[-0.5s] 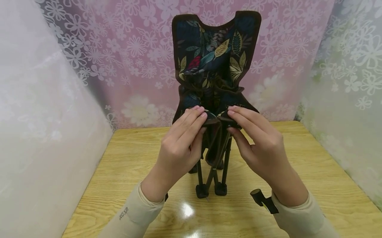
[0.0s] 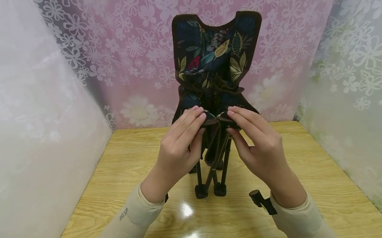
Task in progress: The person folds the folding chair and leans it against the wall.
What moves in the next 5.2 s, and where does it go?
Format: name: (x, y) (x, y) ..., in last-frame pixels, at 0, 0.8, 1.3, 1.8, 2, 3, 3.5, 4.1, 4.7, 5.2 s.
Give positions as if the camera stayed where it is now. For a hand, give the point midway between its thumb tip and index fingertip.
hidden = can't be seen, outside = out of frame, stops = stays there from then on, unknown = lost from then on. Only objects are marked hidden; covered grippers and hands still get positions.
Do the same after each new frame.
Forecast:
left hand: (209, 122) (208, 123) (208, 125) (208, 125) (208, 125) (208, 127) (204, 128) (201, 131) (197, 135) (196, 138)
right hand: (232, 121) (233, 121) (239, 121) (239, 120) (240, 121) (240, 122) (241, 123) (245, 130) (249, 135) (250, 139)

